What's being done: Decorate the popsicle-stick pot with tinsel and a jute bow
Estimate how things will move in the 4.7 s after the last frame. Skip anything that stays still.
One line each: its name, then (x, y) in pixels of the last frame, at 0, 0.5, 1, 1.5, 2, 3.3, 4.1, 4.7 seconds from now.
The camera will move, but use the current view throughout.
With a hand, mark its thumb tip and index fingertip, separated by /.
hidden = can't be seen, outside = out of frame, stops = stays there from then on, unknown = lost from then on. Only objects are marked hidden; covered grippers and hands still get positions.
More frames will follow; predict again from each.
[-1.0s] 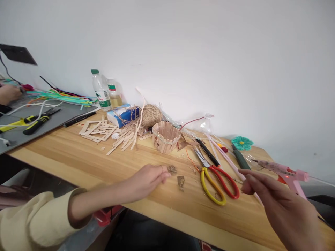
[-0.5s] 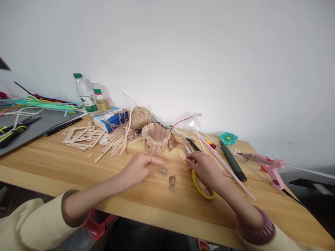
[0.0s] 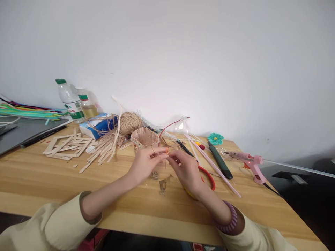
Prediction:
left hand: (165, 155)/(168, 151) (172, 153)/(176, 152) (170, 153)/(171, 153) (168, 152)/(170, 154) (169, 153)/(171, 155) (171, 156)/(171, 157) (171, 156)/(171, 159) (171, 158)/(170, 161)
right hand: (168, 157)/(166, 159) (178, 157)/(174, 152) (182, 151)/(181, 152) (178, 156)/(174, 154) (178, 150)/(173, 152) (173, 154)/(172, 153) (173, 153)/(172, 155) (172, 153)/(170, 159)

